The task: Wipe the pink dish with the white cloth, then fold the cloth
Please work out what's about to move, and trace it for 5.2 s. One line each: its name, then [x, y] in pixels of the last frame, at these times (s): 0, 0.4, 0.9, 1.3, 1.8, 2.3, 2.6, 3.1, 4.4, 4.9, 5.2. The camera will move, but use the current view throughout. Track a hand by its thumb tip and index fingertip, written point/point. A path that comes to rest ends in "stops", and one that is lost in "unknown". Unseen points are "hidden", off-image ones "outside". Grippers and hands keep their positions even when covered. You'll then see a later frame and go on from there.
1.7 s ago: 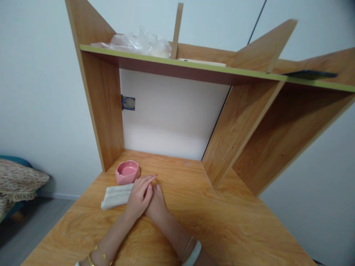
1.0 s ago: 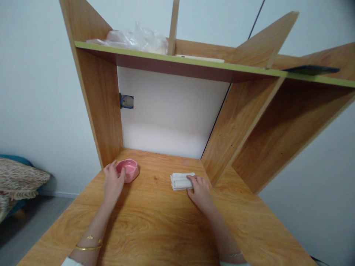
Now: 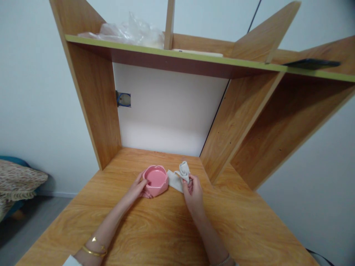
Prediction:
pink faceted dish: [155, 181] [157, 185] [165, 189] [170, 182] [168, 186] [166, 191] [169, 185] [167, 186] [168, 190] [168, 186] [168, 184]
white cloth: [180, 177] [167, 182] [174, 190] [177, 189] [178, 193] [177, 189] [176, 193] [177, 192] [178, 189] [177, 192] [174, 194]
left hand: [149, 182]/[148, 171] [156, 187]/[155, 172] [161, 197]/[164, 175] unknown
right hand: [185, 182]/[184, 177] [169, 190]/[169, 185] [174, 188]/[180, 176] [179, 186]/[183, 174] [178, 185]/[187, 174] [177, 188]/[182, 174] [180, 187]/[186, 174] stops

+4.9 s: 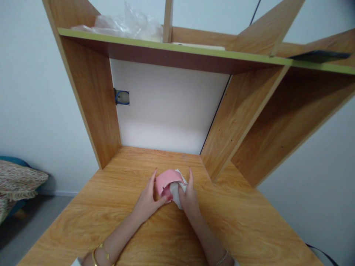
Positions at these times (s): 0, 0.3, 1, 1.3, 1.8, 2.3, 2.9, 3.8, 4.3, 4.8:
pink faceted dish: [168, 184] [168, 182] [166, 187] [171, 182] [167, 189] [168, 185] [167, 189] [169, 184] [167, 192] [168, 186]

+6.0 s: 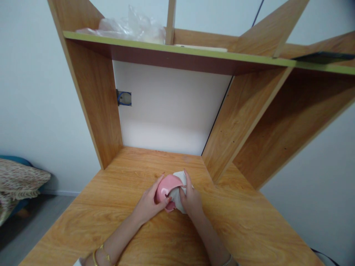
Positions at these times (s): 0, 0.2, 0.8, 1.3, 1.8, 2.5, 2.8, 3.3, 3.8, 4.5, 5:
pink faceted dish: [168, 191] [170, 186] [170, 192] [169, 187] [169, 190] [169, 188] [170, 187] [169, 195] [167, 194] [151, 173] [157, 175]
white cloth: [178, 193] [177, 194] [179, 190] [177, 194] [177, 192] [177, 194] [177, 195] [179, 190] [177, 192] [179, 191] [165, 204]
left hand: [168, 199]/[163, 175] [171, 201]/[159, 173] [167, 202]/[164, 177] [168, 198]/[159, 174] [168, 202]/[162, 176] [170, 203]/[158, 173] [170, 202]/[160, 174] [165, 207]/[163, 178] [164, 198]/[162, 178] [146, 176]/[144, 171] [153, 178]/[148, 171]
right hand: [182, 188]/[185, 172] [183, 187]/[186, 172] [182, 186]/[190, 169] [182, 186]/[187, 172] [182, 186]/[190, 170] [182, 186]/[187, 171] [181, 185]/[187, 172] [181, 187]/[186, 170] [181, 186]/[187, 170] [183, 182]/[185, 177] [160, 210]/[162, 190]

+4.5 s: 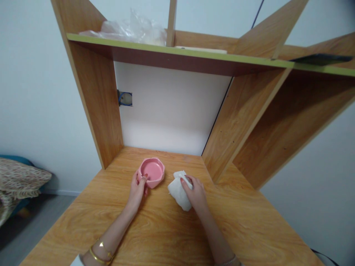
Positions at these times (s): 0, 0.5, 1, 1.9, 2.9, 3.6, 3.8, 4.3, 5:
pink faceted dish: [151, 172] [158, 175] [164, 179] [201, 177] stops
white cloth: [180, 191] [166, 203] [168, 207] [168, 207] [169, 207] [189, 211] [198, 214] [182, 221] [170, 223]
left hand: [147, 175]/[145, 171] [153, 178]/[149, 171] [161, 185]/[152, 171] [158, 184]/[163, 182] [152, 206]/[158, 203] [197, 210]/[201, 211] [171, 186]/[173, 181] [143, 205]/[147, 187] [138, 214]/[139, 212]
right hand: [183, 181]/[185, 177] [161, 209]/[162, 189] [172, 189]/[176, 170] [207, 176]/[210, 175] [212, 175]/[216, 171] [209, 228]/[219, 218] [226, 232]/[233, 220] [219, 231]/[218, 224] [205, 222]/[204, 221]

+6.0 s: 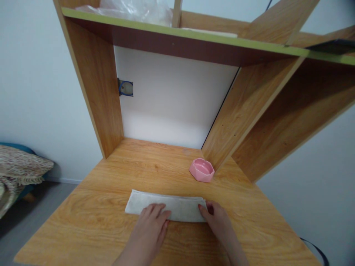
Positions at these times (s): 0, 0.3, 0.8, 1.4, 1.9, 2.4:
white cloth: [167, 207] [173, 208] [159, 206] [156, 206] [151, 204] [180, 198]
left hand: [163, 221]/[172, 215] [168, 223]/[177, 219] [138, 208]/[146, 197] [140, 197]/[143, 202] [132, 201]/[132, 189] [136, 199]/[138, 188]
right hand: [201, 206]/[204, 212] [206, 204]/[213, 210] [169, 190]/[173, 185] [139, 212]/[140, 191] [174, 208]/[176, 201] [198, 203]/[199, 207]

